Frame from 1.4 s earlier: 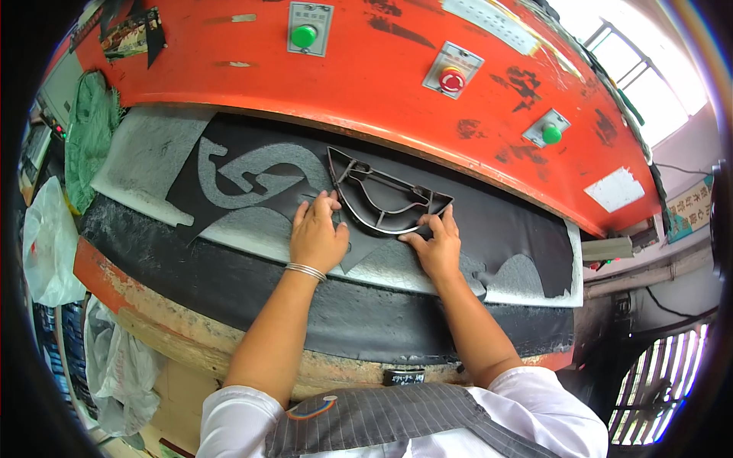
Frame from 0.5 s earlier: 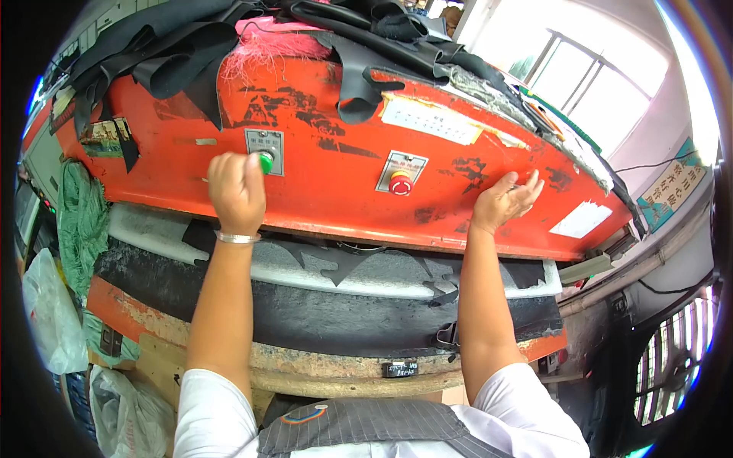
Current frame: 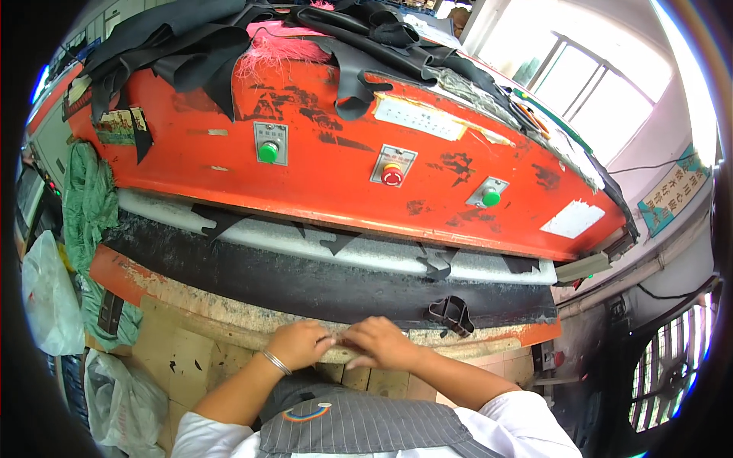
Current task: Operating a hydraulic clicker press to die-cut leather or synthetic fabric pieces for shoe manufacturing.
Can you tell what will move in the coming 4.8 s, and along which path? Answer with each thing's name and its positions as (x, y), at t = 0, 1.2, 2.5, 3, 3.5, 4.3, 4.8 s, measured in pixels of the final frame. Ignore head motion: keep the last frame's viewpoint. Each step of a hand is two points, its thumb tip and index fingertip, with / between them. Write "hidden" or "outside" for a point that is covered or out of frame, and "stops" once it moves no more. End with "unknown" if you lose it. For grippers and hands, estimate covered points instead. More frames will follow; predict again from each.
sliding press table with white cutting board: (326, 281) (332, 338) (332, 338) (363, 325) (395, 283) (395, 283) (396, 313)
left hand: (333, 340)/(324, 340) (330, 289)/(327, 272) (329, 237)/(324, 232) (329, 237)/(325, 232) (318, 235)/(313, 226) (338, 328)/(327, 333) (351, 365)/(342, 369)
right hand: (354, 357)/(350, 330) (378, 213)/(372, 204) (419, 261)/(429, 236) (419, 259)/(430, 235) (426, 263)/(443, 237) (405, 337)/(415, 319) (404, 384)/(405, 368)

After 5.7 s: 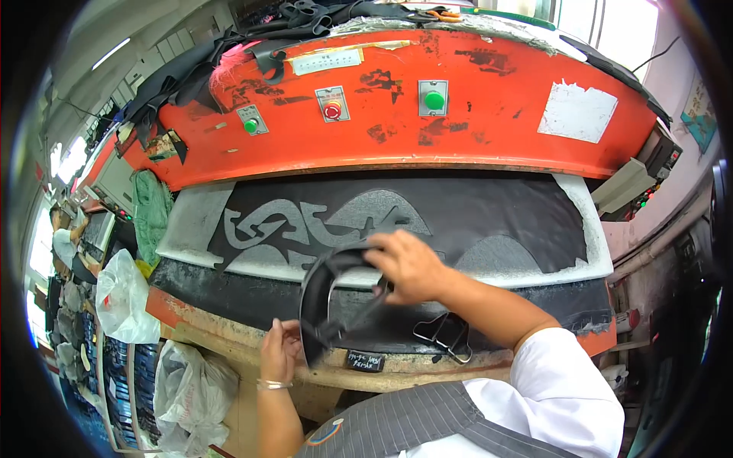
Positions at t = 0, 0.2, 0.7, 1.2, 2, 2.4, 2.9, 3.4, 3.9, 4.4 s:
large arch-shaped metal cutting die: (340, 298) (328, 378) (300, 422) (330, 453) (304, 346) (446, 198) (448, 185) (456, 190) (454, 193) (449, 147)
bunch of black cut leather pieces: (321, 292) (315, 373) (278, 426) outside hidden hidden hidden hidden hidden hidden
left hand: (277, 322)/(301, 326) (288, 328)/(330, 347) (286, 444)/(302, 436) outside (277, 416)/(273, 412) (421, 314)/(418, 289) (408, 323)/(400, 295) (418, 230)/(413, 217) (427, 209)/(423, 201) (346, 160)/(344, 159)
right hand: (383, 279)/(376, 245) (356, 349)/(342, 340) outside/(303, 432) outside (350, 397)/(330, 364) (459, 239)/(454, 212) (458, 212)/(454, 190) (479, 208)/(487, 185) (477, 213)/(484, 197) (476, 181)/(490, 157)

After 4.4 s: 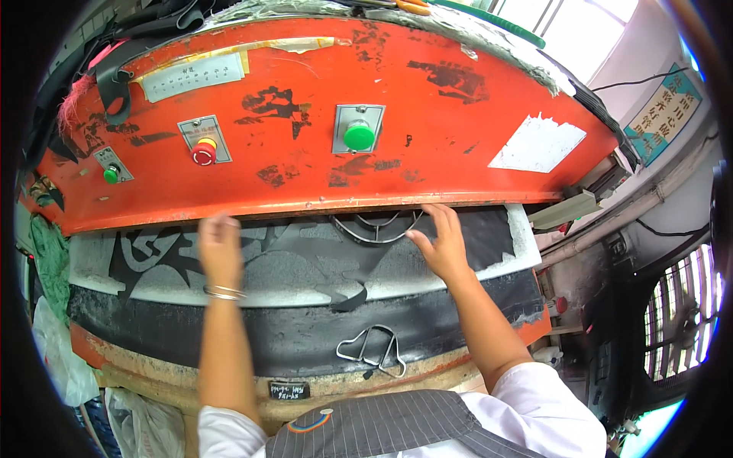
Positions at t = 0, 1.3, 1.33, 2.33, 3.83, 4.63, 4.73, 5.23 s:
large arch-shaped metal cutting die: (376, 226) (376, 226) (376, 226) (399, 197) (412, 205) hidden hidden hidden
sliding press table with white cutting board: (321, 323) (358, 280) (357, 279) (379, 340) (379, 340) (379, 340) (379, 340) (338, 304)
left hand: (228, 220)/(225, 214) (330, 346)/(320, 349) (329, 349)/(318, 353) (361, 292)/(358, 274) (337, 234)/(331, 230) (90, 215)/(71, 204) (102, 226)/(83, 207) (352, 391)/(347, 388)
right hand: (404, 234)/(422, 202) (407, 353)/(407, 337) (412, 357)/(411, 342) (415, 153)/(417, 149) (447, 237)/(448, 204) (307, 161)/(329, 139) (326, 178)/(344, 162) (402, 393)/(404, 369)

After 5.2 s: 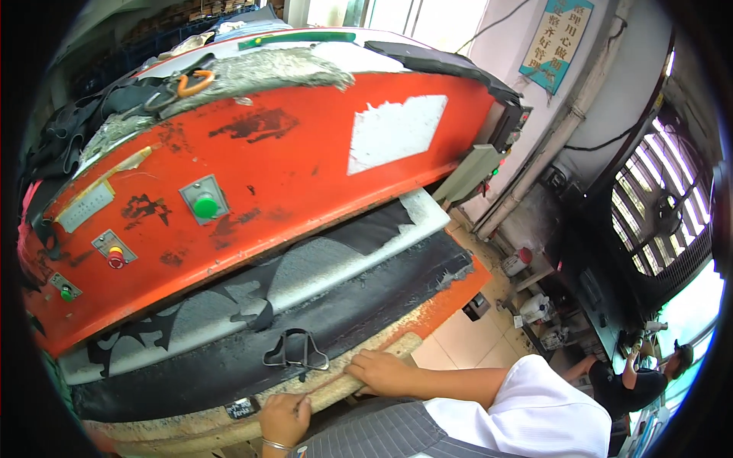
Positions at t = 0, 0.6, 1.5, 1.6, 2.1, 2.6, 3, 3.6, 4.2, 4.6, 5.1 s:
large arch-shaped metal cutting die: hidden (306, 227) (327, 360) (334, 381) (405, 333) (389, 336) stops
medium curved metal cutting die: (295, 350) (295, 350) (295, 350) (295, 350) (295, 350) (308, 377) (312, 348) (268, 32) hidden hidden hidden
small metal cutting die: (242, 408) (242, 408) (242, 408) (242, 408) (242, 408) (260, 431) (253, 419) (236, 424) (338, 325) (330, 253) (327, 250)
bunch of black cut leather pieces: hidden hidden (330, 342) (340, 358) (199, 442) (184, 409) stops
sliding press table with white cutting board: (286, 332) (301, 352) (289, 345) (289, 345) (289, 345) (289, 345) (289, 345) (289, 345) (289, 345) (289, 345) (301, 367)
left hand: (305, 401)/(301, 400) (304, 411)/(297, 414) (330, 359)/(309, 344) (323, 367)/(312, 356) (191, 448)/(185, 444) (266, 428)/(243, 408) (263, 425)/(244, 409) (255, 431)/(235, 428) (326, 323)/(335, 324) (319, 276)/(301, 253) (320, 281)/(303, 251)
right hand: (358, 394)/(350, 372) (326, 269)/(328, 236) (359, 360)/(350, 338) (364, 379)/(352, 355) (435, 345)/(436, 319) (337, 396)/(340, 375) (340, 358)/(351, 352) (287, 49)/(307, 49) (348, 337)/(324, 313) (331, 264)/(329, 243) (337, 263)/(333, 239)

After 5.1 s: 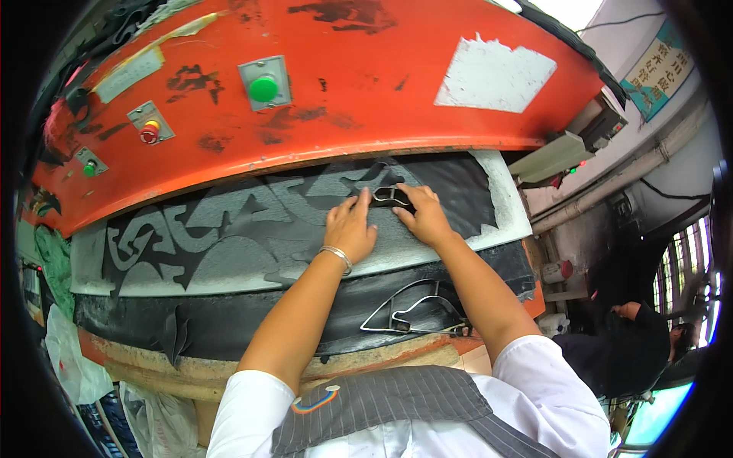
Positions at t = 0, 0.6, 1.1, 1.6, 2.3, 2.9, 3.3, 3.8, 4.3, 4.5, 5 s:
small metal cutting die: (391, 197) hidden hidden (392, 187) (311, 221) (301, 205) (310, 196) (320, 187) (268, 213) stops
sliding press table with white cutting board: (315, 309) (263, 308) (281, 302) (280, 305) (275, 298) (275, 298) (275, 298) (261, 277) (263, 307) (263, 307) (257, 299)
left hand: (370, 228)/(361, 189) (113, 195)/(93, 191) (304, 370)/(302, 366) (309, 368)/(306, 370) (300, 233)/(293, 222) (151, 196)/(156, 196) (195, 257)/(193, 269) (292, 351)/(288, 348) (239, 247)/(238, 235) (253, 227)/(257, 210) (251, 220)/(253, 205)
right hand: (394, 214)/(398, 186) (273, 134)/(289, 112) (341, 253)/(350, 238) (392, 199)/(406, 179) (330, 241)/(323, 209) (312, 182)/(330, 144) (320, 175)/(338, 163) (319, 202)/(346, 187) (275, 224)/(283, 202) stops

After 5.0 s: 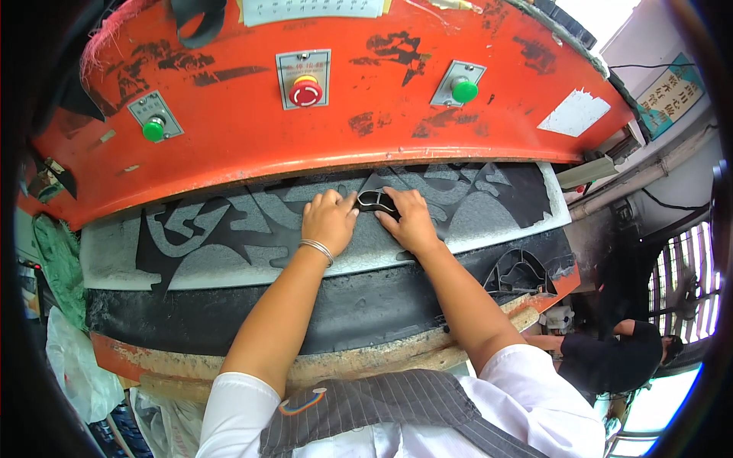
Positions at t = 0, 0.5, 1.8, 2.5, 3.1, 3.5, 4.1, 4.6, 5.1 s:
small metal cutting die: (376, 203) hidden (147, 271) (150, 275) hidden hidden (143, 283) (133, 291) (125, 293)
sliding press table with white cutting board: (338, 300) (315, 285) (315, 285) (199, 328) (182, 305) (194, 286) (212, 347) stops
left hand: (350, 213)/(351, 197) (152, 184)/(158, 204) (154, 274)/(148, 262) (158, 278)/(150, 265) (177, 236)/(177, 250) (196, 340)/(198, 342) (161, 312)/(157, 292) (163, 315)/(162, 300) (165, 257)/(172, 251)
right hand: (378, 218)/(386, 190) (455, 125)/(468, 124) (172, 274)/(173, 251) (183, 293)/(169, 257) (517, 102)/(544, 105) (179, 253)/(183, 220) (169, 272)/(177, 258) (152, 276)/(162, 248) (507, 111)/(536, 124)

